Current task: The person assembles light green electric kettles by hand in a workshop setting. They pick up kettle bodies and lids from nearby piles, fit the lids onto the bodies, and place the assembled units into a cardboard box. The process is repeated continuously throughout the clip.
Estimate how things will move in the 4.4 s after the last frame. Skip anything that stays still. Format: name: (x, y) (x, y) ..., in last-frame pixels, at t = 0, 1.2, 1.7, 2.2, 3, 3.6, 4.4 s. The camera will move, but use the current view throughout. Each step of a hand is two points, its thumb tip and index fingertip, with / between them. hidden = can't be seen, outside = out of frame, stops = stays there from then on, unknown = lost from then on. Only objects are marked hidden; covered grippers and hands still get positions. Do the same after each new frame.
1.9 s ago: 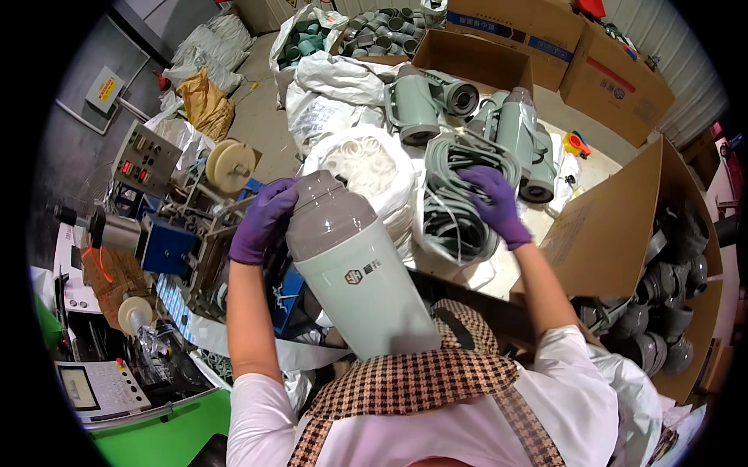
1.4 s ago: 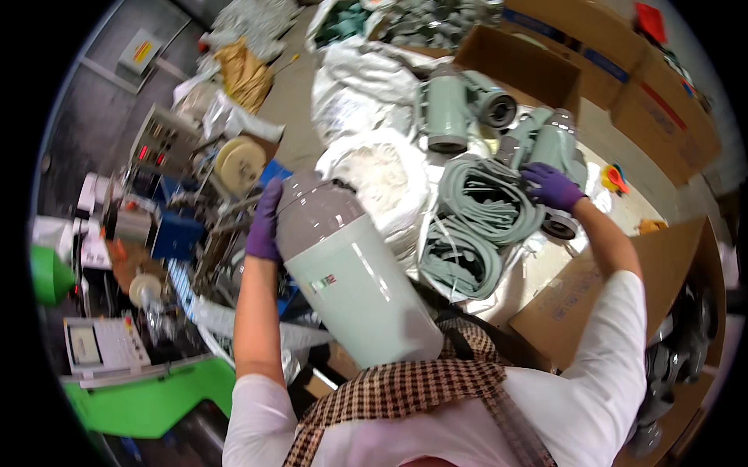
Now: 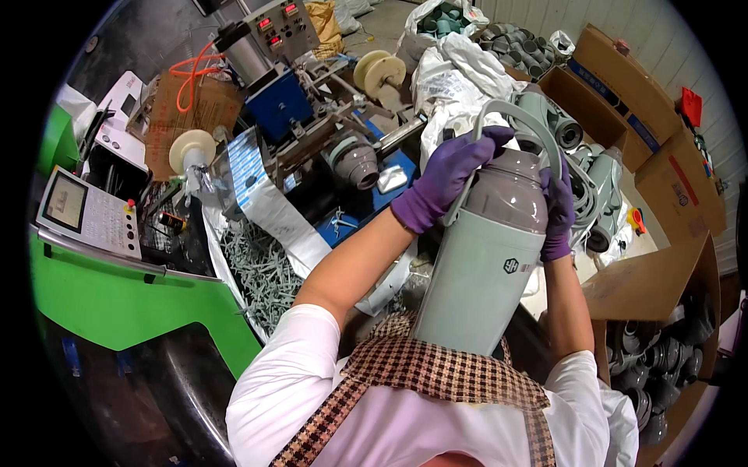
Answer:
light green kettle with grey top: (485, 255) (509, 320) (504, 293) (495, 289) (533, 220) (628, 226) (631, 244)
light green arched carry handle: (514, 111) (495, 370) (505, 319) (490, 292) (576, 260) (637, 231) hidden
round grey kettle base: hidden hidden outside (595, 323) (580, 279) (600, 244) (630, 246)
green sliding machine door: (140, 333) hidden hidden hidden hidden hidden (108, 320)
left hand: (486, 146)/(503, 141) (590, 253)/(586, 234) (545, 200)/(546, 201) (399, 253)/(400, 230) (484, 140)/(503, 131) (502, 210)/(506, 208) (124, 228)/(133, 233)
right hand: (555, 181)/(554, 149) outside/(547, 465) outside (593, 374)/(614, 350) (580, 282)/(585, 269) (616, 252)/(611, 251) (520, 227)/(521, 217)

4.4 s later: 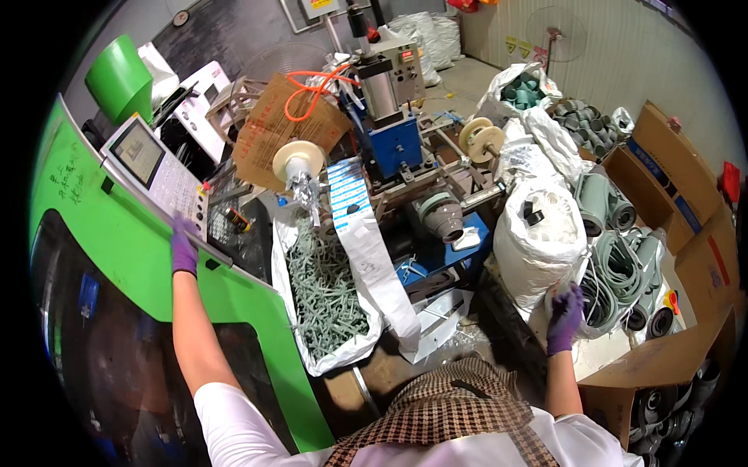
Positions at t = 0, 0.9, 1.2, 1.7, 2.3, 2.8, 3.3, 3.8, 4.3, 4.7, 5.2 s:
green sliding machine door: (134, 298) outside hidden hidden hidden (156, 430) (143, 326) (151, 318) stops
light green kettle body: hidden hidden hidden hidden hidden (307, 311) (406, 288) (343, 311) (462, 286) (456, 284) (457, 262)
light green plastic sprue: hidden hidden hidden hidden (130, 419) (320, 305) (419, 295) (377, 310) (286, 357) hidden hidden
left hand: (177, 213)/(186, 222) (200, 418)/(214, 425) unknown
right hand: (570, 294)/(571, 285) (314, 348)/(308, 350) (261, 429)/(258, 430) (118, 447)/(113, 430) (156, 452)/(151, 444) (353, 331)/(347, 328) (432, 339)/(426, 330) (375, 359)/(368, 348) (514, 252)/(511, 252) (500, 257)/(499, 255) (491, 247)/(489, 241)

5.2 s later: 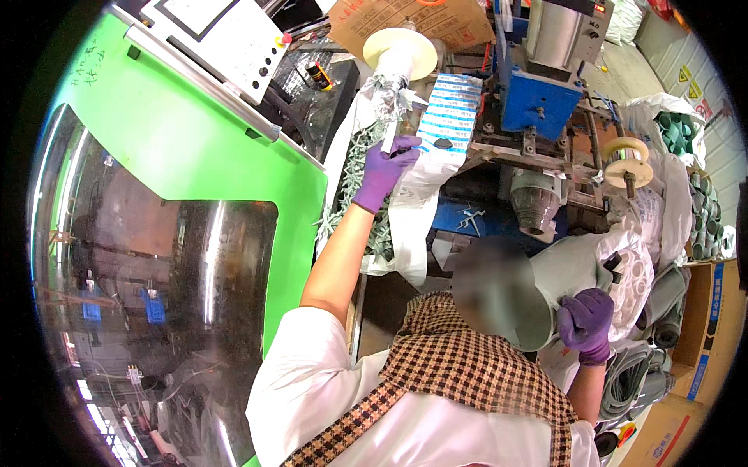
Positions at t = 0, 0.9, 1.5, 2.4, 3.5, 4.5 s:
light green kettle body: (526, 292) (433, 364) outside outside (497, 330) (523, 404)
small blue and white sticker: (421, 146) (493, 303) hidden hidden hidden hidden
grey domed kettle top: hidden hidden hidden outside (453, 204) (557, 346)
left hand: (416, 154)/(416, 142) (495, 296)/(494, 291) (506, 356)/(521, 350) outside (439, 165)/(465, 117) (592, 317)/(595, 290)
right hand: (565, 311)/(568, 305) (381, 385)/(391, 389) outside outside (590, 338)/(574, 317) (605, 335)/(593, 307)

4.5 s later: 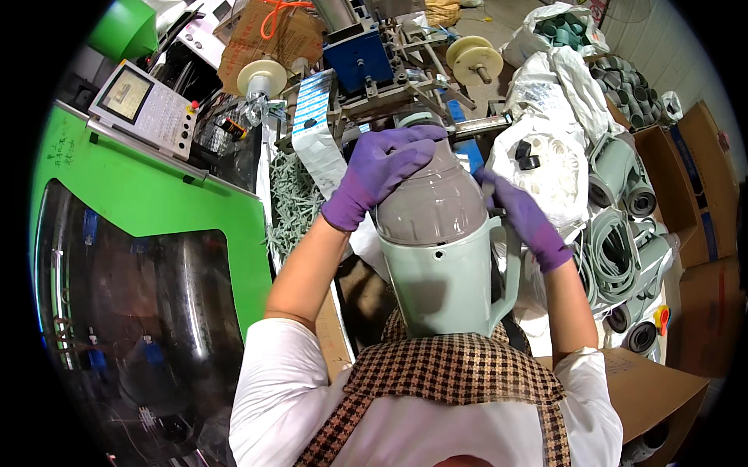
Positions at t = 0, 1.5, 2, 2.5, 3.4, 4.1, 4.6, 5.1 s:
light green kettle body: (446, 280) (326, 316) (377, 193) (426, 123) hidden hidden hidden (374, 136)
grey domed kettle top: (429, 198) (240, 313) (347, 258) (430, 137) hidden hidden hidden (378, 155)
light green kettle with grey top: (421, 121) (420, 138) (464, 242) (473, 238) (477, 195) (542, 217) (533, 220) (543, 250)
light green arched carry handle: hidden hidden hidden hidden hidden (602, 107) (575, 96) (599, 100)
left hand: (426, 148)/(438, 138) (246, 320)/(257, 294) (347, 270)/(324, 242) (428, 156)/(435, 135) (470, 134)/(466, 112) (554, 97)/(564, 122) (490, 82)/(525, 106) (527, 180)/(563, 131)
right hand: (497, 179)/(479, 170) (435, 173)/(460, 160) (505, 286)/(507, 268) (502, 290)/(508, 258) (616, 277)/(622, 260) (625, 138)/(611, 128) (592, 136)/(583, 140) (600, 196)/(599, 176)

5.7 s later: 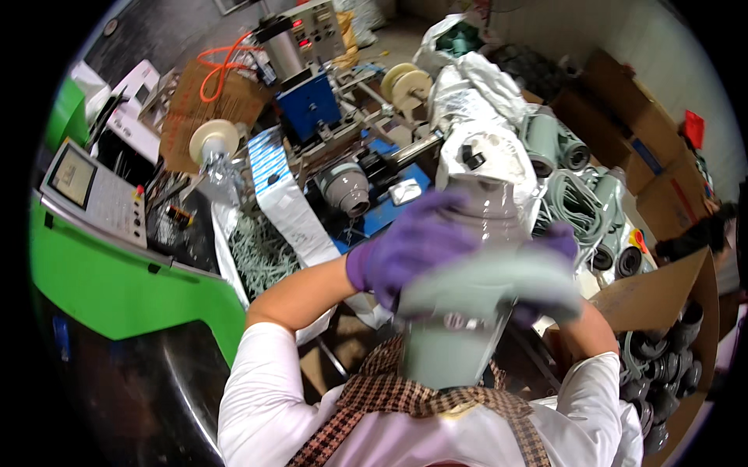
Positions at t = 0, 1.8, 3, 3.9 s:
light green kettle with grey top: (467, 286) (546, 336) (540, 267) (578, 234)
light green arched carry handle: (497, 274) (504, 313) (550, 288) (574, 248)
round grey kettle base: hidden (584, 457) (584, 318) (610, 266)
left hand: (443, 286)/(460, 266) (419, 242)/(437, 238) (405, 191)/(416, 180) (454, 205)/(443, 183)
right hand: (517, 286)/(515, 270) (598, 465)/(609, 447) (632, 266)/(609, 238) (646, 230)/(635, 207)

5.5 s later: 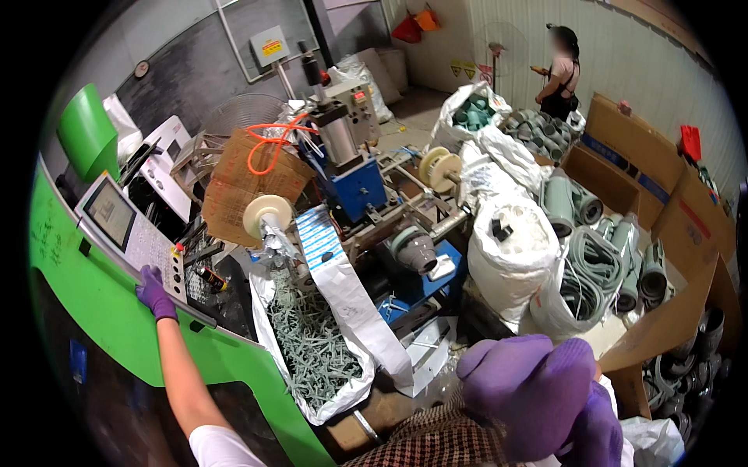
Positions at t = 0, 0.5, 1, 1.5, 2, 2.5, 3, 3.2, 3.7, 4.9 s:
green sliding machine door: (140, 356) (153, 379) outside hidden hidden hidden hidden hidden hidden (163, 340)
light green kettle body: hidden hidden hidden hidden hidden (128, 457) outside outside (148, 437) (398, 322)
left hand: (143, 265)/(146, 265) (163, 282)/(164, 290) (170, 420)/(178, 428) unknown
right hand: (605, 408)/(504, 406) (644, 383)/(623, 377) (372, 339)/(350, 331) (346, 376)/(342, 383) (265, 448)/(262, 453) outside (139, 454)/(140, 442) (134, 447)/(138, 446) outside/(198, 459) (442, 374)/(446, 363)

